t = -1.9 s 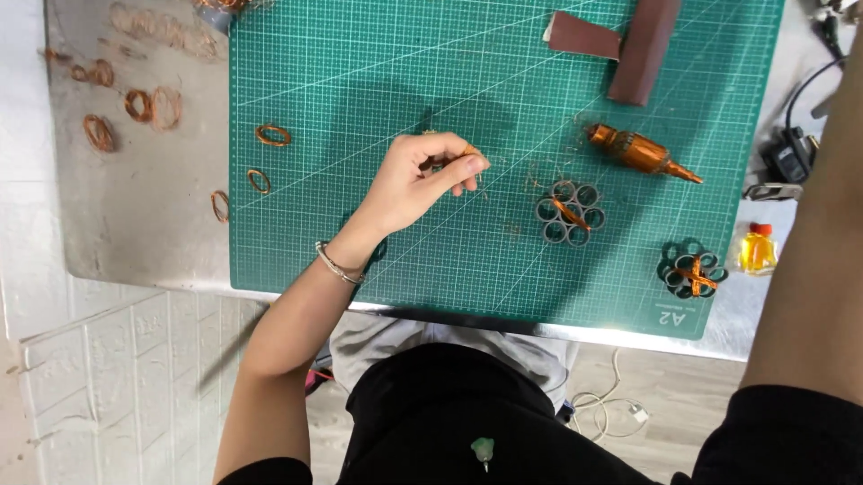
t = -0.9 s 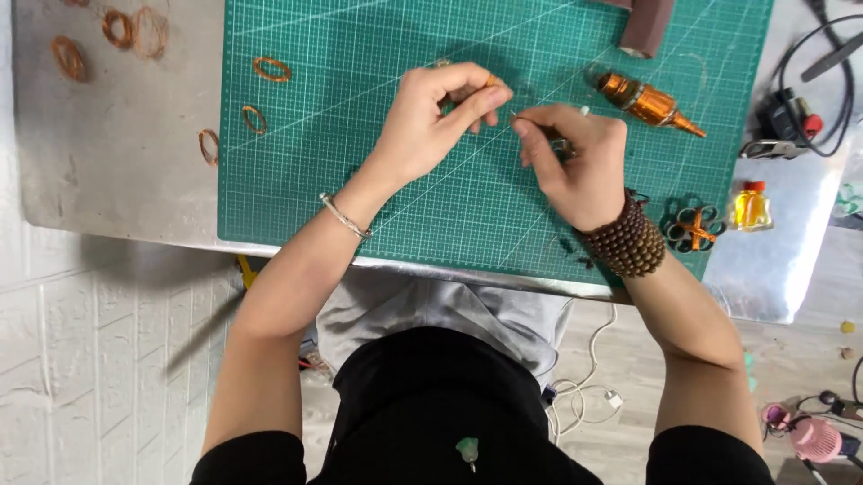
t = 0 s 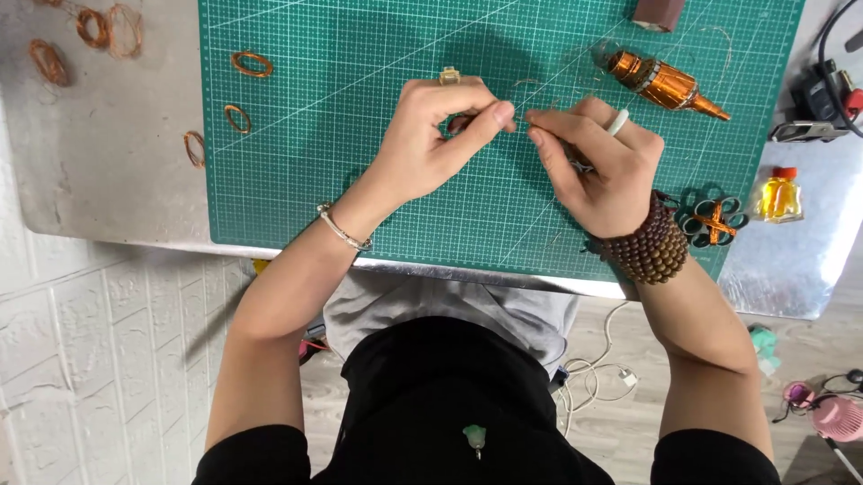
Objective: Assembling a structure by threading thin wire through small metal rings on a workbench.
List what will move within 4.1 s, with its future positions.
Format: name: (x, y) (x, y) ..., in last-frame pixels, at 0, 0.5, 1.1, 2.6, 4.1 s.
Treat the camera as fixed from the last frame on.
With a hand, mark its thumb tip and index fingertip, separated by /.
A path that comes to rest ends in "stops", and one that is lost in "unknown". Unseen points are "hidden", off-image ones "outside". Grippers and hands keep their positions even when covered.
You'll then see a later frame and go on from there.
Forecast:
thin coiled copper wire: (504, 116) (484, 98) (497, 113) (477, 121) (525, 101)
left hand: (511, 112)/(512, 134) (483, 89)/(494, 110) (495, 107)/(502, 130) (494, 109)/(468, 153) (508, 125)/(536, 100)
right hand: (531, 130)/(529, 120) (543, 135)/(555, 101) (554, 128)/(553, 135) (595, 99)/(592, 103) (518, 139)/(514, 134)

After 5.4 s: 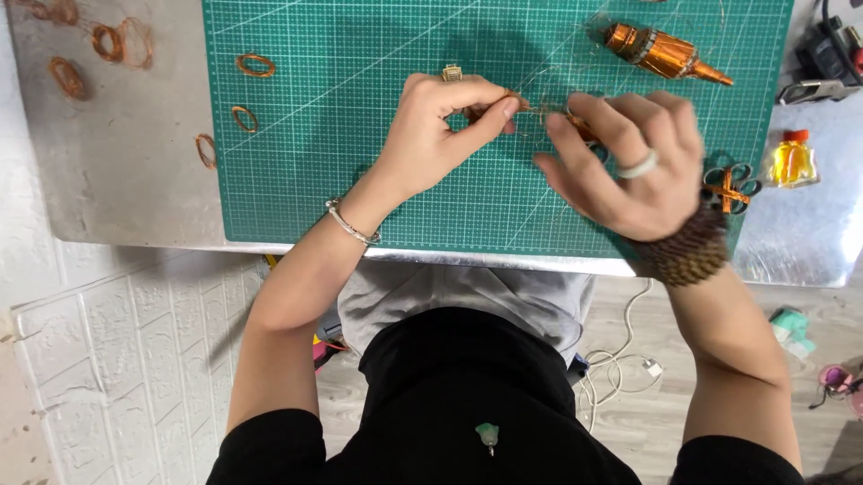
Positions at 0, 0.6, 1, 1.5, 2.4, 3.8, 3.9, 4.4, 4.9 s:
thin coiled copper wire: (514, 98) (517, 99) (509, 104) (483, 79) (496, 85) (497, 100) (498, 101) (499, 109) (502, 114)
left hand: (517, 108)/(525, 113) (518, 109)/(517, 138) (522, 121)/(533, 122) (501, 91)/(509, 94) (509, 95)/(514, 96) (513, 114)/(509, 128) (515, 114)/(510, 130) (511, 122)/(510, 133) (514, 128)/(518, 132)
right hand: (533, 159)/(553, 115) (565, 121)/(569, 125) (552, 172)/(551, 177) (570, 217)/(591, 230) (510, 149)/(535, 116) (541, 174)/(543, 162) (548, 172)/(551, 164) (567, 175)/(540, 167) (538, 171)/(536, 163)

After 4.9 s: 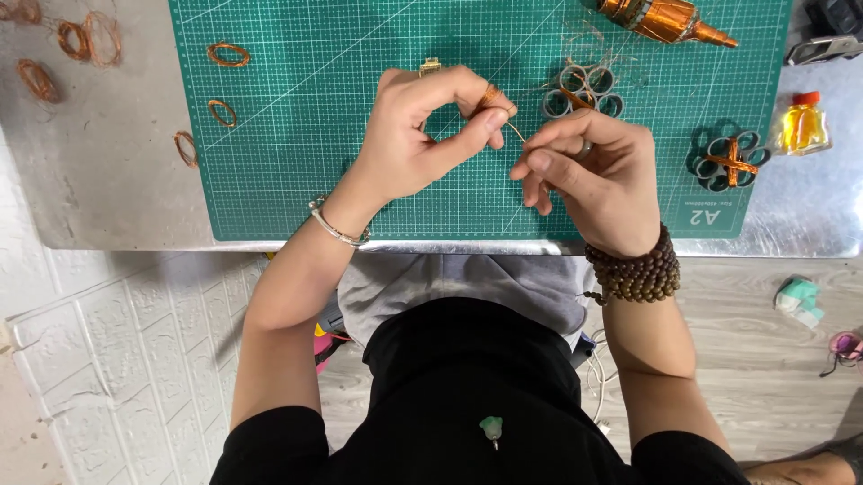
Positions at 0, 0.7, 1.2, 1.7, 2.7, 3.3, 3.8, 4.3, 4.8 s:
thin coiled copper wire: (489, 96) (496, 96) (492, 98) (503, 100) (499, 91) (505, 112) (490, 101) (495, 117) (480, 70)
left hand: (502, 111)/(506, 115) (508, 113)/(498, 123) (504, 117)/(502, 123) (515, 113)/(503, 124) (512, 107)/(506, 120) (519, 125)/(505, 134) (499, 95)/(489, 125) (507, 115)/(498, 142) (486, 101)/(516, 62)
right hand: (530, 155)/(528, 147) (529, 144)/(515, 149) (522, 157)/(506, 169) (524, 122)/(528, 124) (529, 154)/(502, 121) (591, 52)/(578, 75) (680, 5)/(665, 19) (526, 105)/(529, 102) (531, 111)/(510, 109)

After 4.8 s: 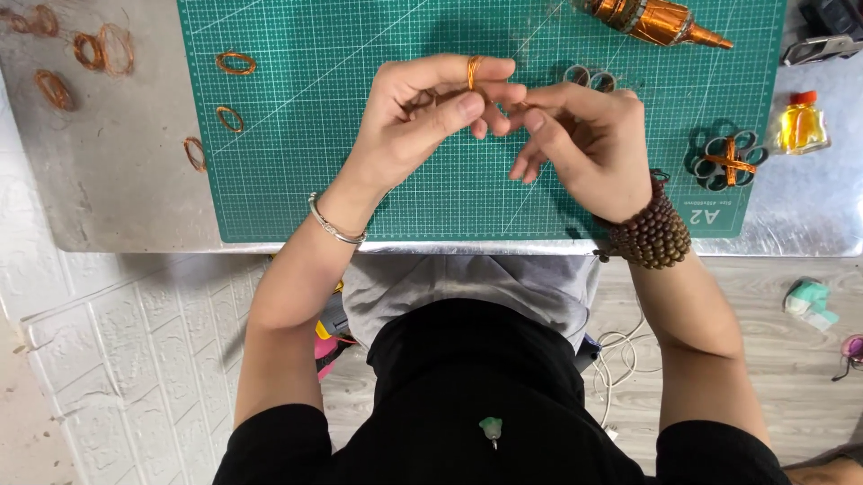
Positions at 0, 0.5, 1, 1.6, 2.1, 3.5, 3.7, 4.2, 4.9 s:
thin coiled copper wire: (473, 74) (492, 83) (513, 80) (489, 51) (489, 53) (462, 114) (466, 116) (473, 84) (516, 88)
left hand: (480, 104)/(508, 66) (503, 111)/(524, 61) (504, 106)/(530, 73) (480, 75)/(501, 53) (496, 72)/(502, 54) (463, 99)/(453, 138) (476, 103)/(463, 145) (473, 109)/(506, 96) (506, 109)/(535, 80)
right hand: (524, 113)/(505, 111) (504, 125)/(508, 122) (535, 113)/(533, 108) (603, 99)/(603, 81) (628, 103)/(630, 92) (698, 73)/(685, 79) (662, 143)/(652, 131) (517, 106)/(515, 113) (531, 124)/(526, 113)

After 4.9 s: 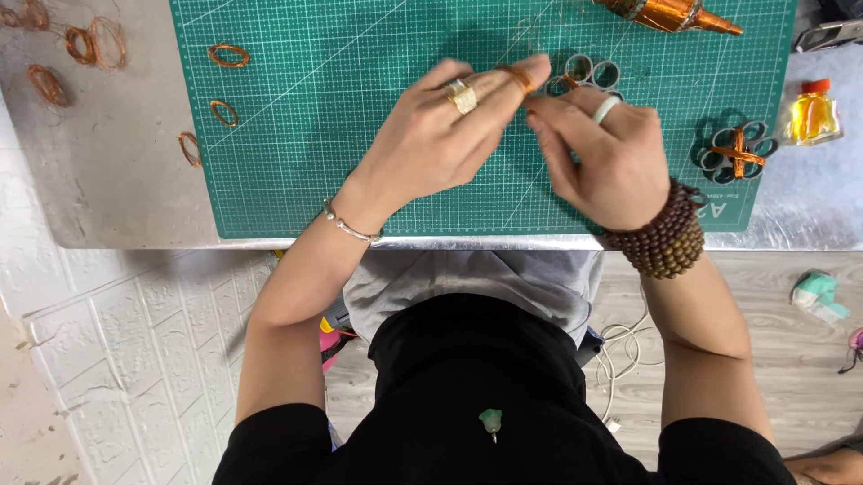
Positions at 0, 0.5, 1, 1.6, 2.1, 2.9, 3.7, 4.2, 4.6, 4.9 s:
thin coiled copper wire: (518, 78) (502, 81) (462, 50) (476, 96) (470, 90) (483, 101) (487, 100) (495, 102) (493, 110) (479, 103)
left hand: (507, 101)/(537, 70) (512, 95)/(503, 96) (484, 54)/(470, 54) (512, 97)/(488, 99) (501, 93)/(480, 102) (511, 95)/(488, 110) (516, 94)/(494, 106) (518, 103)/(505, 107) (525, 111)/(511, 107) (509, 100)/(500, 96)
right hand: (533, 116)/(528, 104) (596, 78)/(598, 87) (533, 201)/(512, 188) (568, 97)/(559, 111) (649, 85)/(634, 112) (580, 99)/(582, 93) (538, 106)/(544, 104) (553, 102)/(535, 108) (593, 105)/(589, 108) (553, 131)/(553, 131)

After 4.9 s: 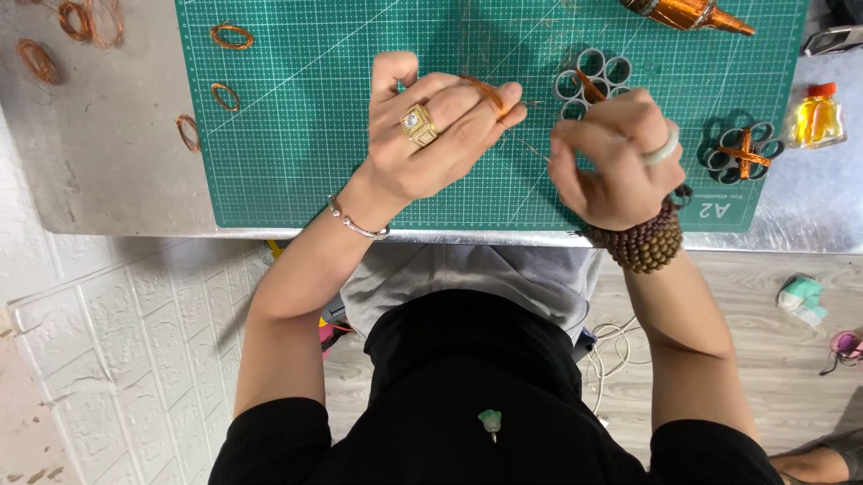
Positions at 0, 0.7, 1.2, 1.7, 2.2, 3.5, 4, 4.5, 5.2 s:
thin coiled copper wire: (489, 97) (498, 115) (469, 79) (481, 99) (491, 105) (493, 123) (496, 87) (487, 109) (492, 119)
left hand: (520, 94)/(512, 90) (530, 116)/(520, 116) (484, 93)/(496, 73) (515, 103)/(508, 93) (517, 112)/(516, 98) (523, 130)/(521, 119) (510, 97)/(515, 88) (517, 117)/(512, 103) (525, 123)/(515, 116)
right hand: (562, 128)/(562, 128) (621, 87)/(614, 97) (608, 126)/(603, 127) (592, 96)/(553, 115) (526, 150)/(528, 145) (534, 177)/(520, 179) (558, 135)/(568, 155) (550, 149)/(514, 181) (581, 169)/(540, 188)

